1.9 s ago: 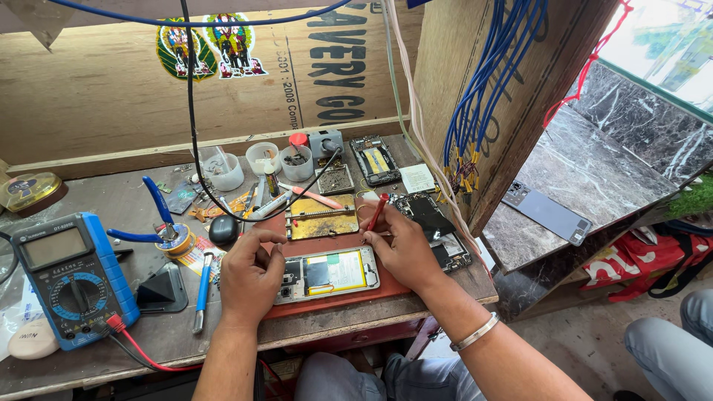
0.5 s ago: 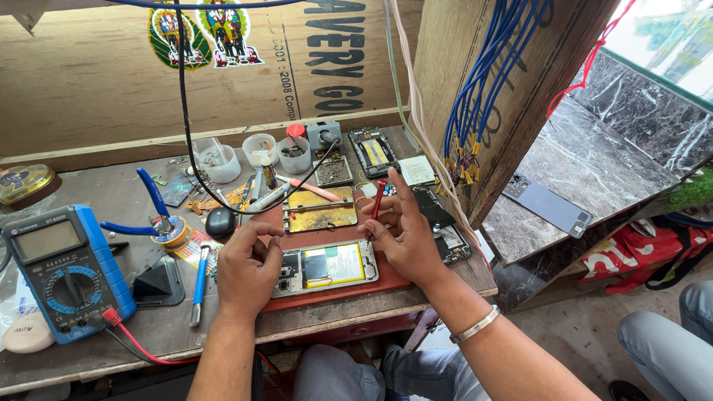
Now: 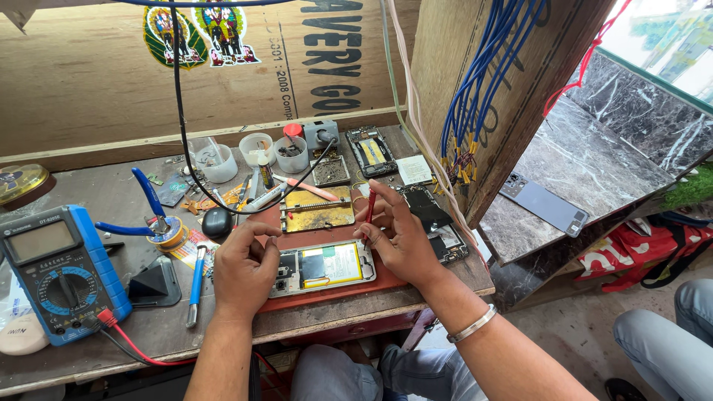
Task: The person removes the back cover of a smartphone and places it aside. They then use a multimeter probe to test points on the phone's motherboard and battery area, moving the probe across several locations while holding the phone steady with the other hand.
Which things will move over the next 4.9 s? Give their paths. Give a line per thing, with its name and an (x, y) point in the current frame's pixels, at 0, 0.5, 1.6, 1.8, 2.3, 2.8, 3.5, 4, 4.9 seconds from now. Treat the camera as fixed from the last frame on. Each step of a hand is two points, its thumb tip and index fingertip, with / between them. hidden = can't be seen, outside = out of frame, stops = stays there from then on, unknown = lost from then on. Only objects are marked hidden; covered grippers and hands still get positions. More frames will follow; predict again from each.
left hand: (271, 242)/(274, 234) (271, 241)/(275, 234) (272, 242)/(275, 234) (272, 241)/(275, 234) (272, 242)/(275, 234) (271, 241)/(275, 234) (272, 241)/(275, 234) (273, 242)/(276, 234) (255, 232)/(252, 216)
right hand: (365, 229)/(372, 184) (357, 234)/(356, 205) (362, 232)/(364, 198) (360, 233)/(372, 193) (363, 233)/(368, 192) (376, 229)/(380, 186) (366, 235)/(368, 194) (355, 238)/(364, 199) (369, 221)/(372, 190)

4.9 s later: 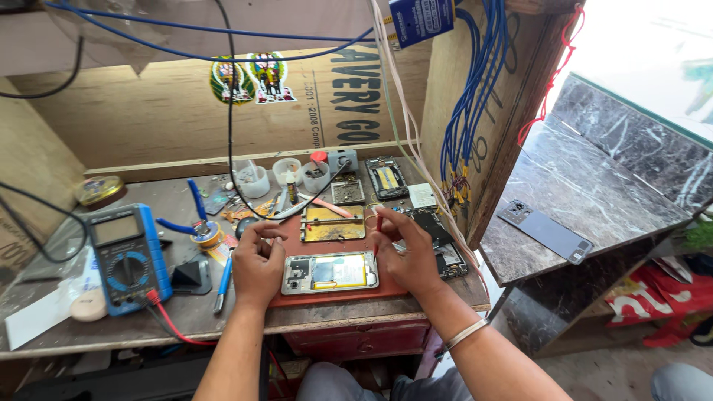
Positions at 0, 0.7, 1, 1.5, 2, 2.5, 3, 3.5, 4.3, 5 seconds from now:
left hand: (278, 240)/(276, 227) (286, 245)/(277, 231) (284, 245)/(277, 231) (287, 247)/(277, 240) (291, 247)/(281, 241) (295, 241)/(289, 243) (298, 243)/(291, 245) (292, 253)/(288, 253) (292, 247)/(286, 250) (294, 246)/(288, 249)
right hand: (375, 237)/(378, 209) (365, 239)/(374, 205) (373, 240)/(370, 211) (372, 236)/(374, 207) (373, 241)/(370, 214) (376, 239)/(380, 208) (372, 237)/(381, 208) (374, 243)/(377, 219) (378, 244)/(380, 208) (381, 232)/(392, 199)

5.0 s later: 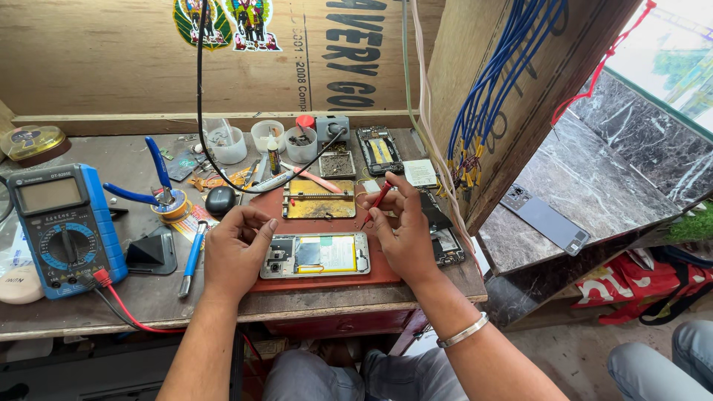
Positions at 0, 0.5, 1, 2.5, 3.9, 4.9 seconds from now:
red precision screwdriver: (377, 203) (382, 207) (395, 201) (359, 222) (362, 225) (365, 218)
right hand: (373, 212)/(387, 175) (366, 217)/(364, 207) (378, 205)/(370, 200) (360, 232)/(360, 193) (351, 238)/(359, 201) (356, 234)/(366, 197)

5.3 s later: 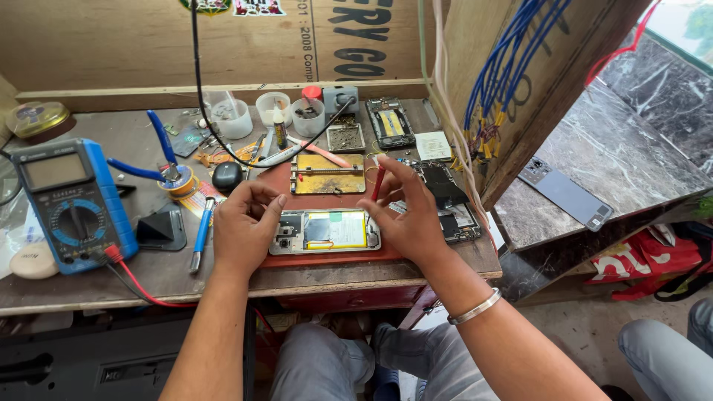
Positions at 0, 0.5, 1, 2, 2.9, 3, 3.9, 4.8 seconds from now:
red precision screwdriver: (377, 187) (375, 189) (393, 173) (403, 174) (387, 192) (388, 191) (380, 200) (387, 193)
right hand: (367, 202)/(382, 158) (371, 207)/(380, 159) (389, 182)/(404, 144) (391, 176)/(393, 176) (378, 205)/(396, 157) (378, 206)/(396, 158) (375, 214)/(377, 176) (382, 207)/(390, 171)

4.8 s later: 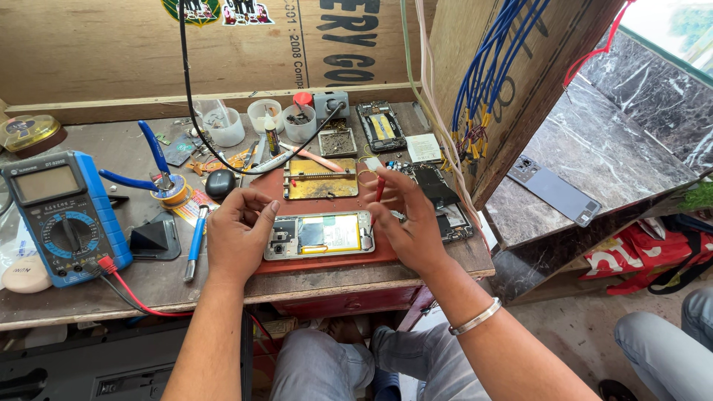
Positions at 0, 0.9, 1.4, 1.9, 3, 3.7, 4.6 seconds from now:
red precision screwdriver: (378, 196) (377, 199) (375, 203) (380, 199) (374, 208) stops
right hand: (373, 210)/(380, 174) (373, 211)/(380, 171) (376, 215)/(380, 175) (380, 210)/(390, 168) (369, 226)/(375, 185) (375, 225)/(371, 195) (368, 228)/(374, 192)

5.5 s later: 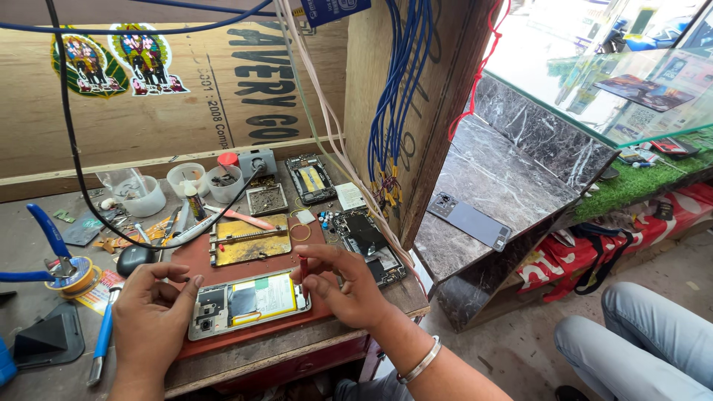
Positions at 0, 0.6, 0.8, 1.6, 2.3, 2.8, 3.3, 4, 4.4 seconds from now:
red precision screwdriver: (304, 271) (305, 258) (305, 266) (314, 256) (299, 277) (299, 277) (297, 272) (298, 267) (311, 258)
right hand: (305, 283)/(296, 248) (299, 281)/(301, 240) (309, 275)/(301, 238) (314, 262)/(319, 225) (294, 290)/(294, 252) (299, 288)/(294, 251) (297, 290)/(297, 247) (296, 289)/(296, 239) (312, 270)/(316, 223)

